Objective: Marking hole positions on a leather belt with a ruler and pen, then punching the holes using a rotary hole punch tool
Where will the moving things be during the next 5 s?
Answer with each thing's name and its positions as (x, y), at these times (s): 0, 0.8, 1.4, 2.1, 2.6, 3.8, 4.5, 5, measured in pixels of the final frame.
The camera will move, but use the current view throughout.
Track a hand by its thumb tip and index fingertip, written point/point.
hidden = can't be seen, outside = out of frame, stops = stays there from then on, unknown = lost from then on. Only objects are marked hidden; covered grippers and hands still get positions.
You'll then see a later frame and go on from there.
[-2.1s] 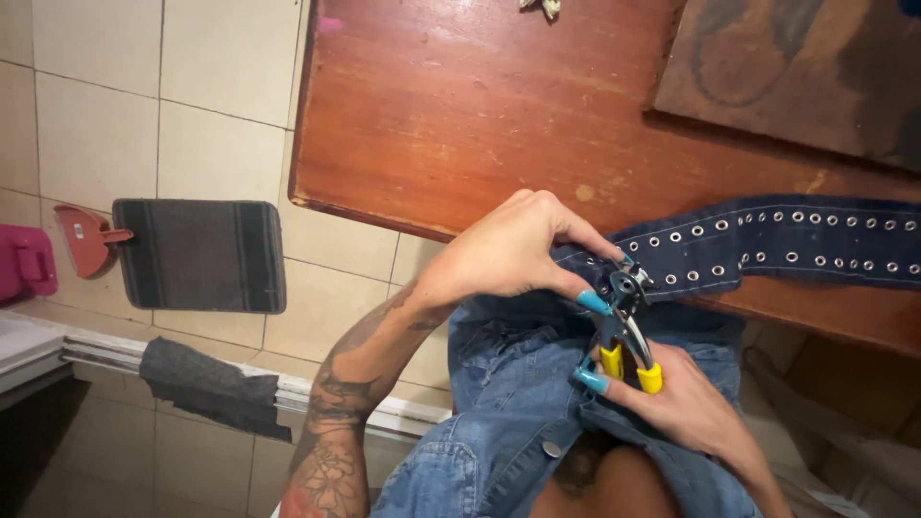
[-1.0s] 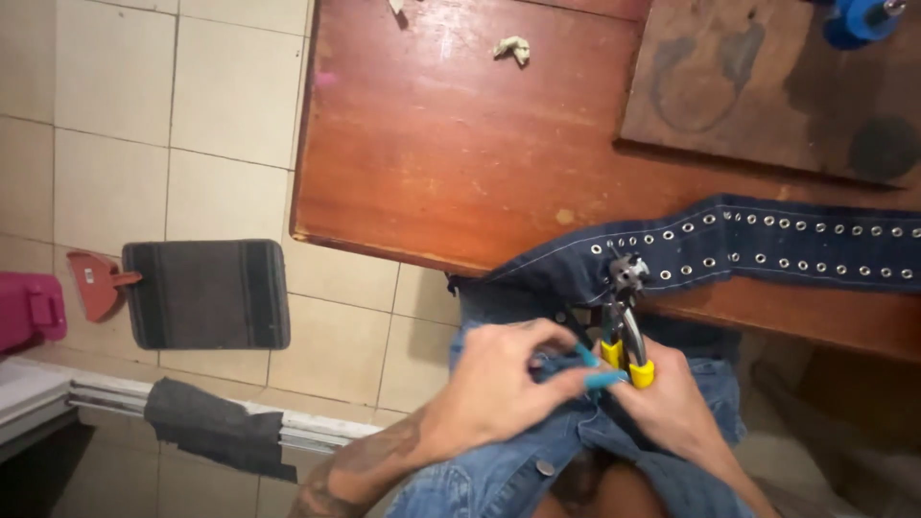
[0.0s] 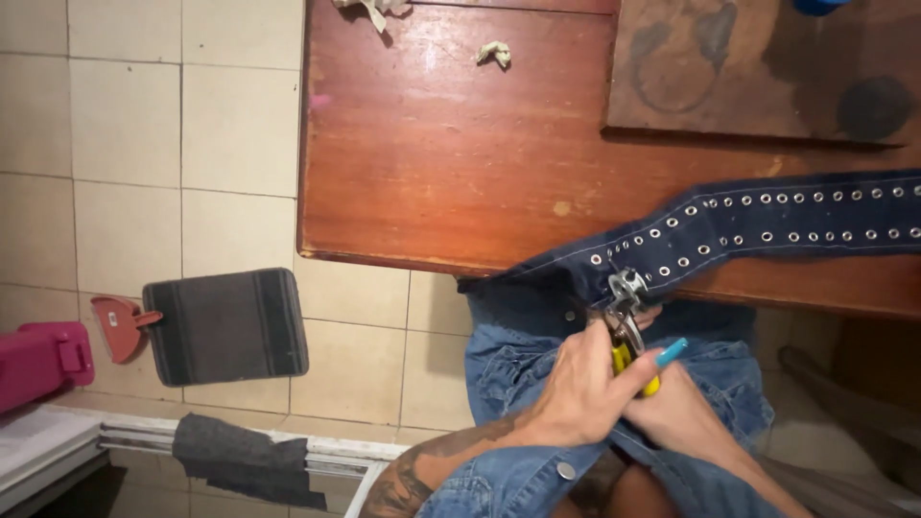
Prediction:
rotary hole punch with yellow handles: (625, 324) (613, 343) (627, 320) (632, 328) (630, 333) (638, 315) (665, 314) (656, 316)
dark blue belt with metal eyelets: (705, 229) (678, 247) (663, 220) (661, 228) (668, 231) (677, 209) (721, 214) (695, 223)
left hand: (650, 349)/(644, 308) (558, 285)/(532, 259) (557, 293)/(540, 279) (576, 306)/(560, 272) (574, 307)/(572, 274) (565, 244)/(551, 195) (602, 298)/(662, 235) (593, 341)/(597, 331)
right hand: (602, 396)/(606, 390) (598, 392)/(604, 391) (618, 378)/(597, 382) (631, 379)/(660, 395) (624, 384)/(615, 381) (628, 360)/(630, 390) (668, 366)/(659, 356) (655, 370)/(643, 369)

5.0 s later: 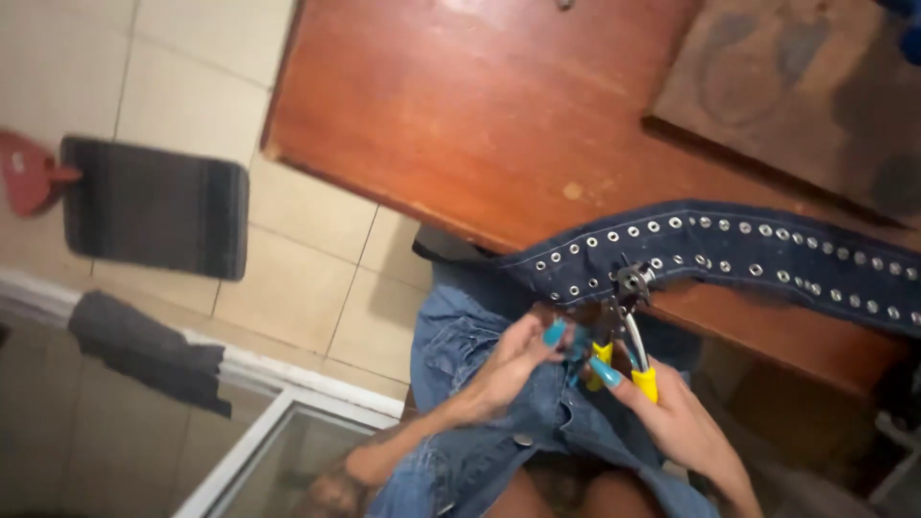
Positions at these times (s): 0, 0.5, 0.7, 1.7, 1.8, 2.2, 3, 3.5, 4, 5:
rotary hole punch with yellow handles: (625, 325) (618, 340) (604, 343) (608, 325) (622, 325) (680, 355) (674, 366) (666, 365) (666, 362) (625, 372)
dark blue belt with metal eyelets: (698, 243) (664, 272) (647, 281) (679, 276) (697, 278) (813, 293) (786, 293) (785, 288) (790, 285) (786, 299)
left hand: (559, 336)/(564, 325) (543, 304)/(548, 313) (540, 295)/(546, 307) (576, 303)/(579, 328) (578, 314)/(558, 359) (687, 357)/(734, 288) (682, 370)/(706, 331) (676, 368)/(698, 325) (678, 365)/(703, 319) (664, 372)/(705, 338)
right hand: (609, 378)/(594, 372) (608, 394)/(591, 387) (601, 397)/(594, 396) (595, 374)/(602, 385) (604, 373)/(605, 386) (662, 404)/(668, 414) (664, 423)/(654, 414) (660, 420)/(641, 417) (657, 417)/(634, 416) (596, 414)/(611, 421)

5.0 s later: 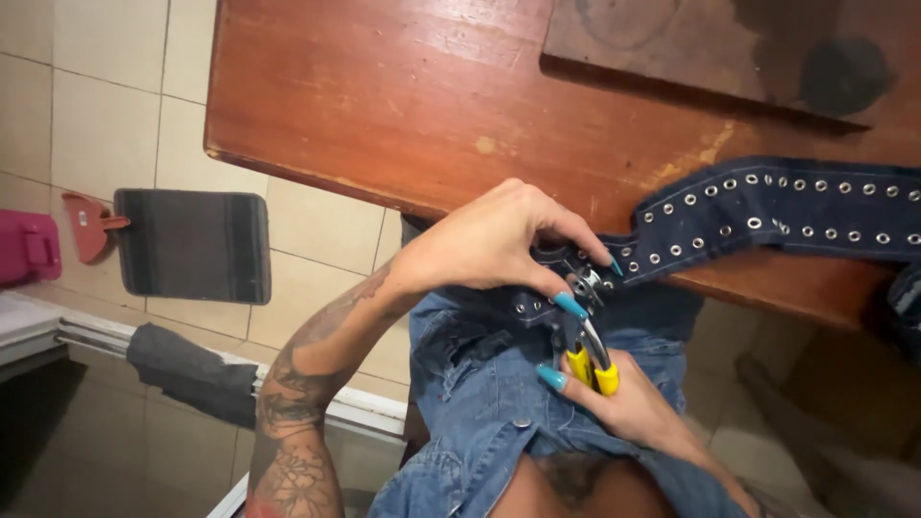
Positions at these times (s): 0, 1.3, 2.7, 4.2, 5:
rotary hole punch with yellow handles: (583, 331) (620, 330) (613, 308) (627, 310) (616, 326)
dark blue belt with metal eyelets: (705, 216) (695, 218) (719, 194) (709, 205) (711, 222)
left hand: (570, 303)/(606, 262) (585, 323)/(615, 289) (602, 307)/(640, 230) (541, 312)/(627, 239) (577, 309)/(620, 269)
right hand: (553, 376)/(572, 384) (568, 370)/(587, 381) (571, 352)/(581, 360) (613, 362)/(583, 356) (603, 369)/(581, 370)

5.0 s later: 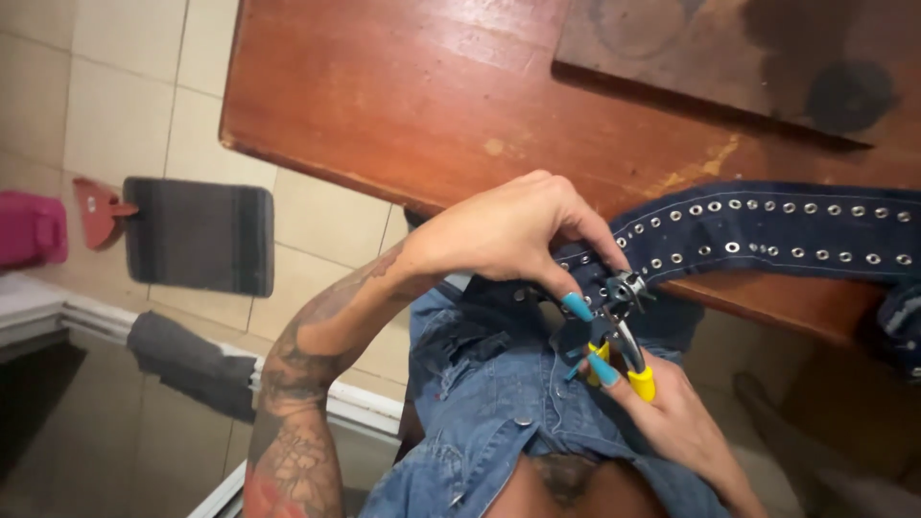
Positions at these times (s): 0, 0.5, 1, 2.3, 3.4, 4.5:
rotary hole punch with yellow handles: (616, 329) (610, 325) (614, 324) (618, 337) (637, 330) (617, 340)
dark blue belt with metal eyelets: (712, 227) (707, 227) (712, 226) (747, 244) (745, 244) (742, 262)
left hand: (578, 309)/(621, 271) (574, 307)/(612, 264) (580, 305)/(617, 261) (599, 328)/(658, 277) (559, 341)/(659, 259) (566, 307)/(629, 275)
right hand: (601, 372)/(580, 372) (597, 373)/(573, 377) (598, 373)/(576, 378) (570, 372)/(588, 379) (615, 385)/(594, 371) (599, 384)/(590, 367)

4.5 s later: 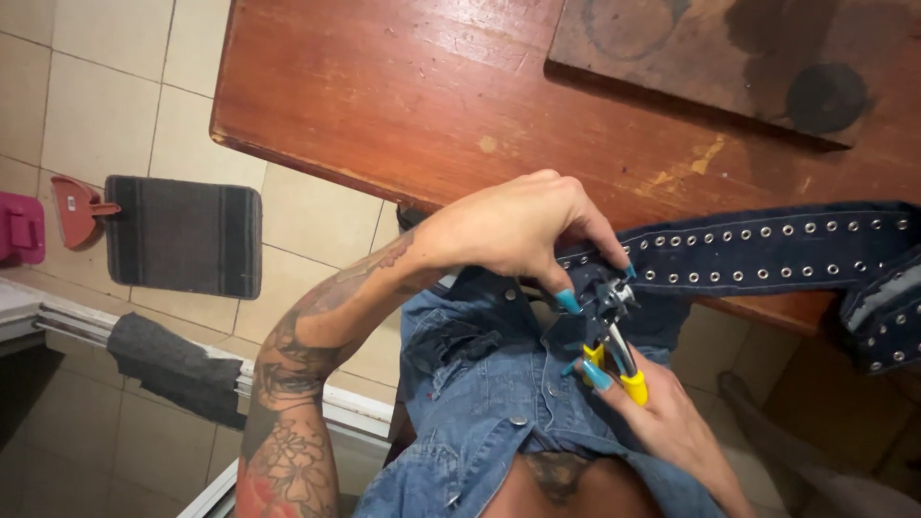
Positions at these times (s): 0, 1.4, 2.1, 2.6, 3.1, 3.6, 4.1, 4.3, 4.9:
rotary hole punch with yellow handles: (610, 335) (603, 327) (602, 325) (605, 324) (609, 321) (631, 323) (638, 324) (640, 322) (636, 315)
dark blue belt with metal eyelets: (734, 253) (730, 269) (724, 261) (729, 261) (732, 260) (773, 253) (811, 253) (799, 253) (774, 256)
left hand: (562, 299)/(624, 267) (562, 296)/(622, 263) (563, 296)/(620, 259) (566, 290)/(624, 253) (570, 287)/(627, 251) (603, 290)/(674, 247) (608, 307)/(697, 245) (597, 312)/(688, 253) (575, 300)/(664, 237)
right hand: (592, 378)/(583, 362) (587, 376)/(579, 380) (585, 376)/(586, 379) (587, 373)/(587, 389) (581, 371)/(591, 375) (581, 363)/(593, 366) (610, 373)/(589, 360) (617, 376)/(589, 360) (615, 367)/(609, 359)

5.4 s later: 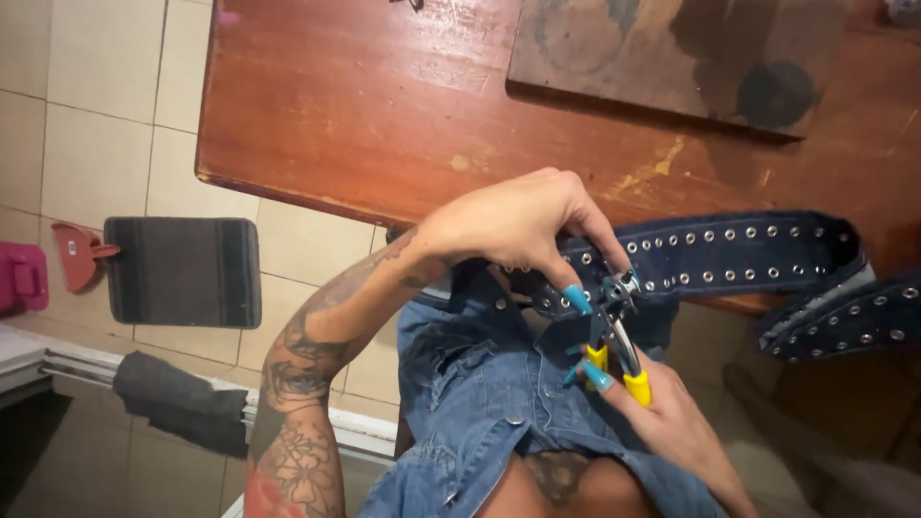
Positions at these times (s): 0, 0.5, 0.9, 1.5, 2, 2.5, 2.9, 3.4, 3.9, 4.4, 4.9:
left hand: (575, 303)/(624, 269) (589, 300)/(628, 261) (586, 302)/(624, 262) (587, 298)/(624, 257) (586, 298)/(624, 256) (583, 302)/(641, 262) (592, 311)/(648, 264) (580, 320)/(650, 256) (564, 318)/(637, 254) (551, 319)/(635, 260) (564, 330)/(649, 269)
right hand: (594, 376)/(588, 363) (596, 374)/(575, 365) (594, 375)/(580, 376) (592, 370)/(584, 382) (593, 368)/(590, 357) (571, 372)/(580, 369) (590, 389)/(578, 358) (591, 391)/(580, 358) (595, 385)/(582, 354) (591, 388)/(582, 357) (577, 379)/(590, 378)

